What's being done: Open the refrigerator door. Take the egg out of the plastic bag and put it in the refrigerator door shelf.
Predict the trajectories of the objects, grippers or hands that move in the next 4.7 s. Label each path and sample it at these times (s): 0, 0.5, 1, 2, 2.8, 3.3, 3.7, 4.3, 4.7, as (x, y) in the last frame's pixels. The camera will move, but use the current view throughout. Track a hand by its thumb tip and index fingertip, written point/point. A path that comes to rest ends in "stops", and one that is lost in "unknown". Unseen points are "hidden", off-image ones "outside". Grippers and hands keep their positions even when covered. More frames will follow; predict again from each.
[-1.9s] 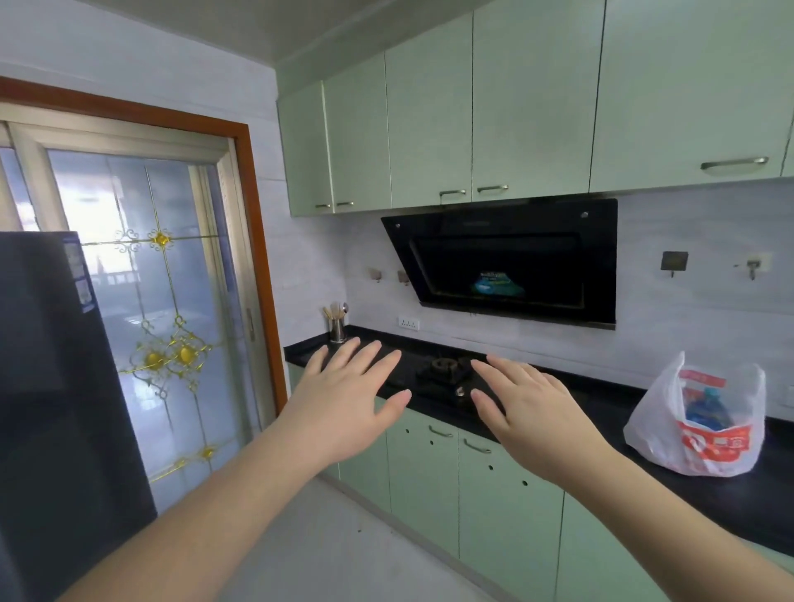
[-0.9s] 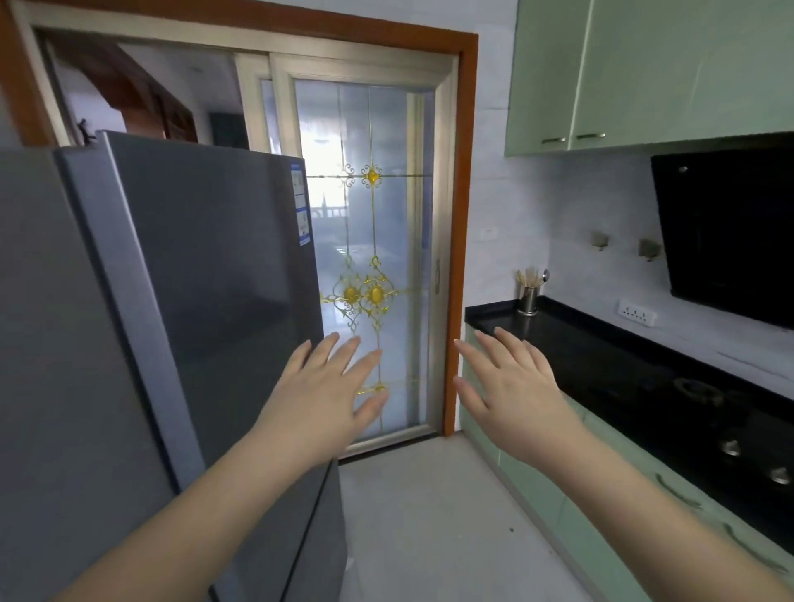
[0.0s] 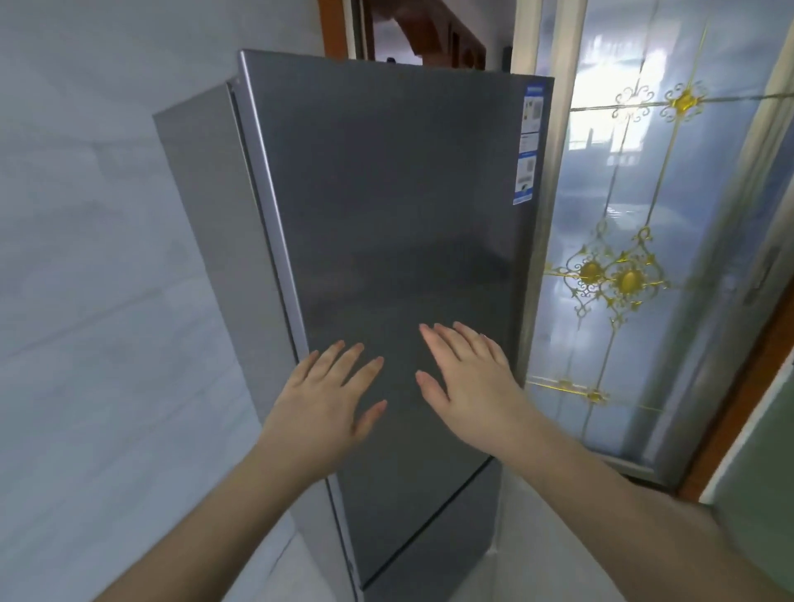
gray upper refrigerator door: (403, 298) (403, 298) (432, 277) (466, 315) (583, 323) (624, 298) (619, 284) (620, 276) (614, 269)
left hand: (379, 404)/(367, 372) (297, 416)/(286, 390) (321, 375)/(296, 355) (391, 413)/(361, 420) (640, 500)/(632, 477) (779, 473)/(781, 438) (672, 418)/(685, 367) (643, 353)/(651, 324) (651, 344)/(655, 318)
right hand: (420, 369)/(423, 323) (320, 357)/(310, 303) (314, 325)/(291, 276) (393, 366)/(401, 321) (760, 480)/(777, 405) outside outside (714, 389)/(742, 341) (727, 362)/(745, 316)

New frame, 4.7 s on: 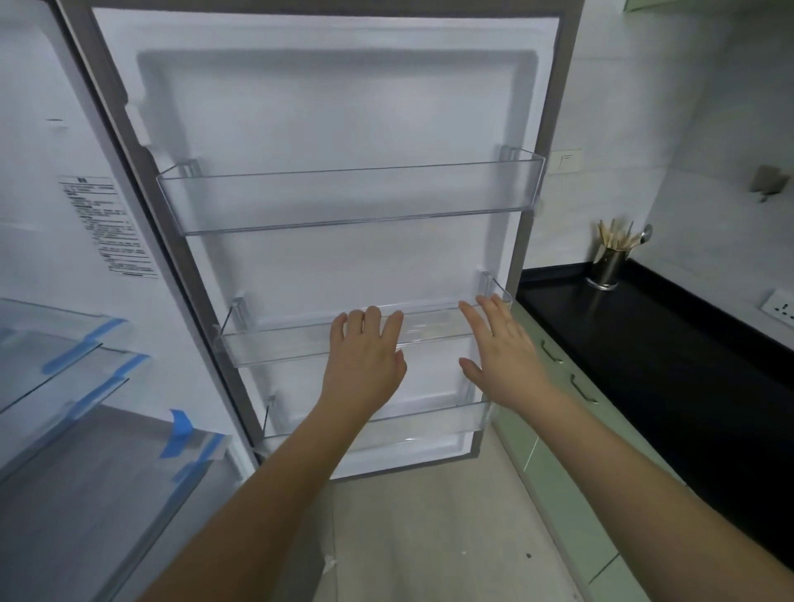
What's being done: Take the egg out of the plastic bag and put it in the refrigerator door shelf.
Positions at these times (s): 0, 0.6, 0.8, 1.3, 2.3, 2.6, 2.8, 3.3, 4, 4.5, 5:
gray upper refrigerator door: (350, 254) (341, 249) (329, 250) (329, 250) (329, 250) hidden hidden hidden hidden hidden hidden
left hand: (389, 356)/(388, 321) (422, 335)/(400, 299) (447, 354)/(429, 308) (467, 388)/(451, 354) unknown
right hand: (461, 355)/(466, 299) (469, 336)/(477, 287) (482, 341)/(485, 299) (506, 408)/(520, 382) unknown

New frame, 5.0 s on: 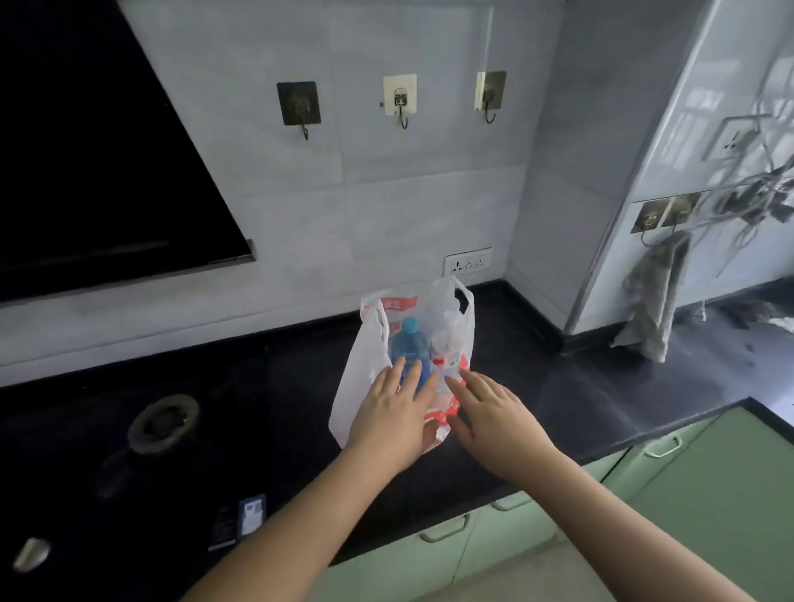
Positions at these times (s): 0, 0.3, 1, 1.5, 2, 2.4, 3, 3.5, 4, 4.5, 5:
white and red plastic bag: (399, 357) (400, 364) (401, 383) (407, 398) (402, 390) (413, 397) (410, 400) (408, 399) (406, 414) (407, 416) (403, 423)
left hand: (439, 411)/(436, 360) (426, 394)/(429, 351) (415, 401)/(390, 397) (403, 425)/(389, 440) (397, 426)/(400, 413) (379, 379)/(361, 346) (374, 363)/(348, 334) (358, 354)/(345, 333) (349, 378)/(337, 357) (353, 407)/(343, 383) (374, 466)/(378, 418)
right hand: (448, 411)/(446, 377) (451, 429)/(446, 386) (437, 403)/(427, 381) (442, 403)/(447, 415) (430, 395)/(429, 400) (461, 330)/(462, 313) (465, 317)/(461, 334) (458, 310)/(460, 329) (459, 346)/(455, 356) (470, 386)/(464, 377) (429, 437)/(422, 418)

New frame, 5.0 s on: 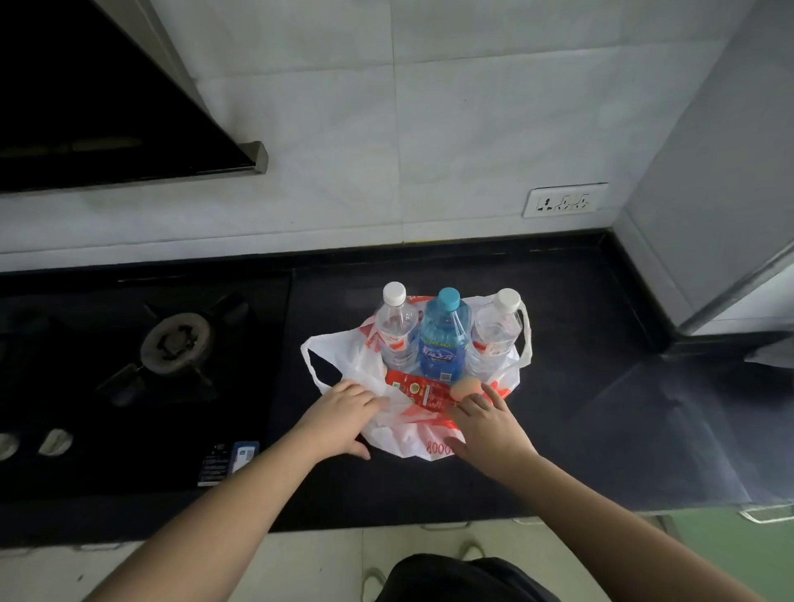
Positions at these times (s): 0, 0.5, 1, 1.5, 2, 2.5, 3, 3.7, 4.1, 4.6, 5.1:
light brown egg: hidden hidden hidden hidden (373, 362) (371, 353) (369, 353) (389, 386) (360, 416) (246, 511) outside
light brown egg: (465, 389) (465, 389) (465, 389) (462, 389) (459, 390) (456, 391) (459, 394) (468, 400) (449, 421) (378, 479) (329, 555)
left hand: (373, 450)/(391, 394) (367, 436)/(389, 416) (392, 416)/(372, 410) (391, 405)/(378, 402) (375, 380)/(363, 370) (362, 366)/(364, 348) (372, 360)/(362, 342) (402, 400)/(388, 372) (367, 416)/(367, 397) (242, 506)/(262, 478) outside
right hand: (444, 436)/(443, 408) (462, 465)/(458, 446) (455, 442)/(453, 428) (444, 410)/(440, 381) (448, 409)/(448, 380) (453, 409)/(450, 381) (453, 403)/(455, 377) (458, 411)/(462, 384) (454, 414)/(444, 401) (379, 467)/(372, 464) (328, 543)/(312, 533)

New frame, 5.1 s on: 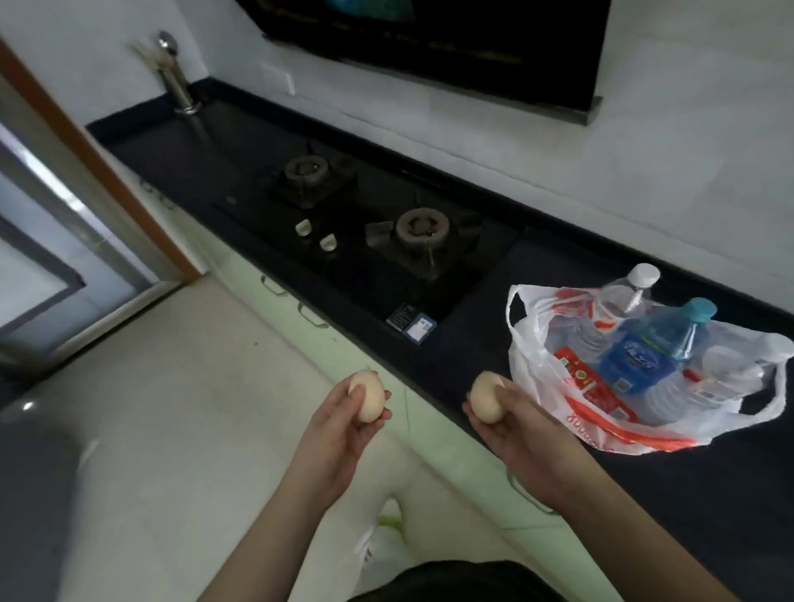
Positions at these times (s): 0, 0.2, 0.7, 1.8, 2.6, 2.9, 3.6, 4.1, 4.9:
light brown egg: (366, 396) (310, 462) outside outside outside outside outside outside outside
light brown egg: (489, 397) (442, 420) (187, 564) outside outside outside outside outside outside
left hand: (362, 388)/(379, 377) (302, 457)/(320, 432) outside outside outside outside outside outside outside
right hand: (495, 389)/(480, 379) (443, 414)/(428, 403) (167, 572)/(163, 548) outside outside outside outside outside outside

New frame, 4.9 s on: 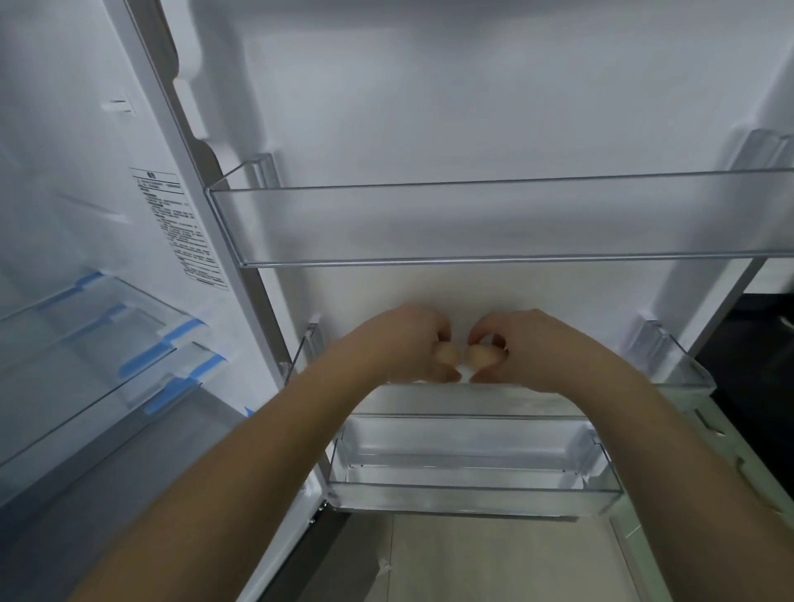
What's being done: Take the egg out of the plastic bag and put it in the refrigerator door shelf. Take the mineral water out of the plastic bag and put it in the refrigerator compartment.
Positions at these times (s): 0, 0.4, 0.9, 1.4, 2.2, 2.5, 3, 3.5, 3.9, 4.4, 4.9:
left hand: (456, 371)/(445, 343) (460, 371)/(441, 349) (457, 349)/(438, 335) (469, 367)/(455, 320) (479, 551)/(453, 458) outside/(421, 578) outside unknown
right hand: (470, 379)/(465, 344) (464, 372)/(459, 346) (470, 356)/(471, 339) (518, 381)/(508, 338) (543, 578)/(545, 502) outside outside unknown

